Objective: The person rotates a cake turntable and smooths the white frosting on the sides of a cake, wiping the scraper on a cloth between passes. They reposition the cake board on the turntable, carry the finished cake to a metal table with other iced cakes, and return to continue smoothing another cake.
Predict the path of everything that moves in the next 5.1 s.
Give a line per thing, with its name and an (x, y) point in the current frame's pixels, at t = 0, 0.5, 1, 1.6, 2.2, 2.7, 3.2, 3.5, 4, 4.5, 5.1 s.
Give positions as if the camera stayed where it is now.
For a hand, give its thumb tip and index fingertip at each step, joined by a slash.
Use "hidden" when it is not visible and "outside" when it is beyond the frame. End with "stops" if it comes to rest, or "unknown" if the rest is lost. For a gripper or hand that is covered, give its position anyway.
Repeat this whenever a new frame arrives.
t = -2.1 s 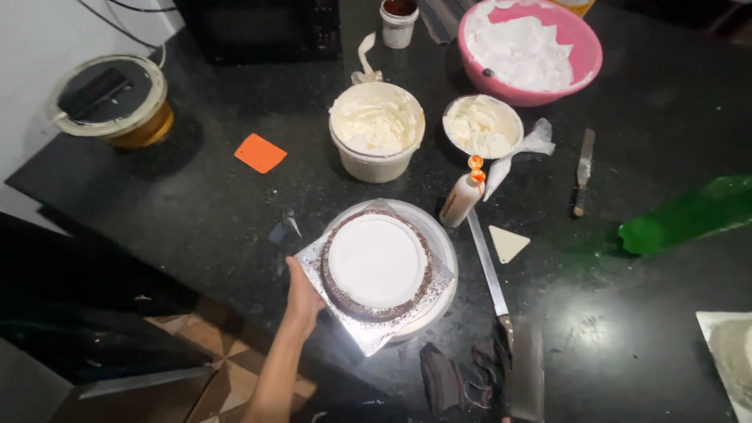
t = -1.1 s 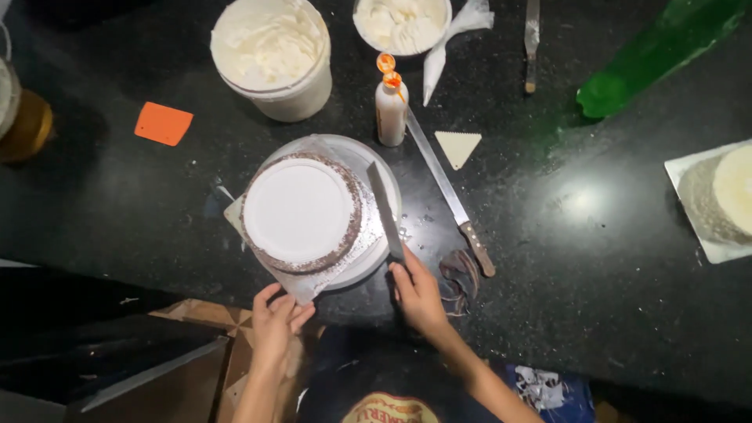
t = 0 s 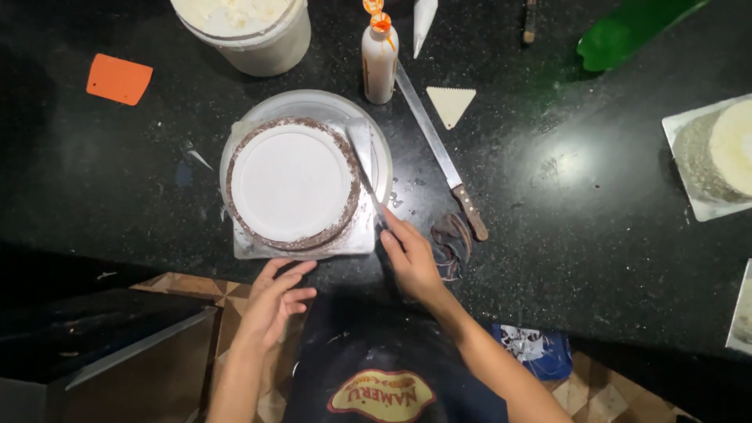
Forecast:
chocolate cake with white frosting on a silver board: (293, 186) (305, 186) (314, 179) (321, 172) (322, 164) (322, 156) (315, 156) (310, 153) (302, 152) (295, 154) (291, 161)
wide serrated metal scraper: (369, 184) (386, 191) (388, 190) (393, 186) (398, 180) (392, 180) (393, 175) (386, 173) (380, 177) (380, 175) (371, 181)
left hand: (294, 274)/(292, 259) (284, 275)/(288, 253) (291, 267)/(294, 256) (293, 262)/(298, 254) (290, 258)/(295, 254) (289, 255)/(298, 251) (287, 253)/(295, 254) (286, 255)/(295, 254) (277, 252)/(283, 252) (273, 250)/(278, 251) (281, 255)/(286, 256)
right hand: (387, 232)/(387, 204) (400, 243)/(399, 216) (403, 241)/(402, 212) (404, 239)/(405, 210) (407, 236)/(407, 207) (401, 232)/(404, 203) (398, 227)/(400, 200) (396, 230)/(398, 200) (389, 233)/(390, 205) (386, 231)/(386, 203) (381, 237)/(381, 208)

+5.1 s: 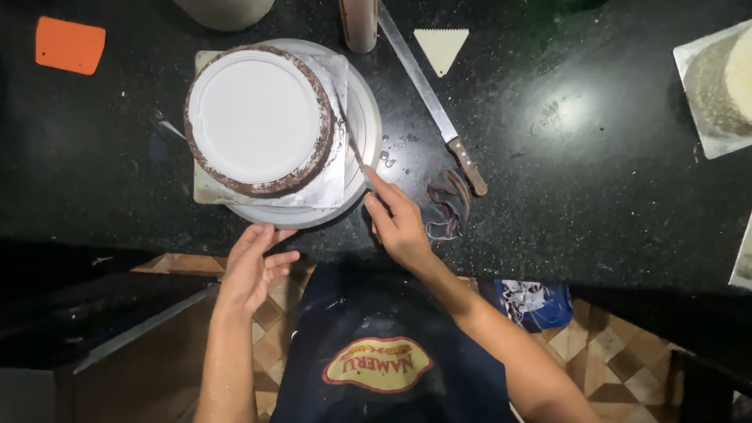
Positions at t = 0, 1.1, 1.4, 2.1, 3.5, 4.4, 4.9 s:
chocolate cake with white frosting on a silver board: (260, 122) (263, 142) (269, 146) (281, 144) (289, 138) (249, 151) (267, 129)
round white cake turntable: (289, 134) (290, 133) (290, 133) (293, 131) (290, 128) (229, 146) (261, 136)
wide serrated metal scraper: (353, 139) (351, 151) (354, 150) (360, 140) (540, 182) (540, 182) (547, 183)
dark crumpled cloth: (445, 204) (445, 204) (445, 204) (445, 204) (492, 241) (438, 257) (396, 226)
left hand: (267, 228)/(273, 229) (269, 234)/(274, 228) (268, 239)/(279, 226) (255, 233)/(261, 223) (478, 242)/(472, 239) (309, 249)/(304, 224) (251, 234)/(242, 227)
right hand: (370, 200)/(367, 169) (371, 207)/(368, 176) (373, 207)/(369, 176) (388, 208)/(385, 177) (498, 237)/(508, 199) (558, 244)/(554, 244) (551, 231)/(566, 199)

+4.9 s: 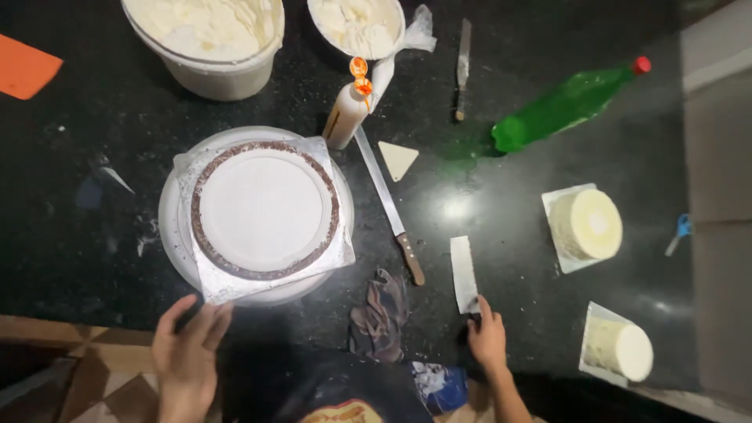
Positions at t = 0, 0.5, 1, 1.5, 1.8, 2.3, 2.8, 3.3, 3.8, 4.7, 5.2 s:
round white cake turntable: (256, 216) (272, 210) (264, 208) stops
wide serrated metal scraper: (465, 281) (404, 244) (357, 225) (354, 223) (355, 219) (356, 219) (353, 216) (354, 213) (348, 212) stops
left hand: (204, 310)/(188, 299) (178, 294)/(199, 278) (177, 290)/(214, 278) (203, 293)/(223, 287) (214, 295)/(228, 293) (223, 295)/(232, 296) (227, 297)/(233, 299) (227, 296)/(224, 290) (222, 295)/(219, 287) (217, 291)/(212, 281) (226, 299)/(217, 287)
right hand: (469, 323)/(481, 297) (416, 294)/(427, 257) (372, 273)/(377, 237) (369, 271)/(373, 235) (369, 267)/(372, 232) (365, 270)/(372, 234) (364, 268)/(371, 231) (363, 265)/(370, 229) (360, 264)/(366, 227) stops

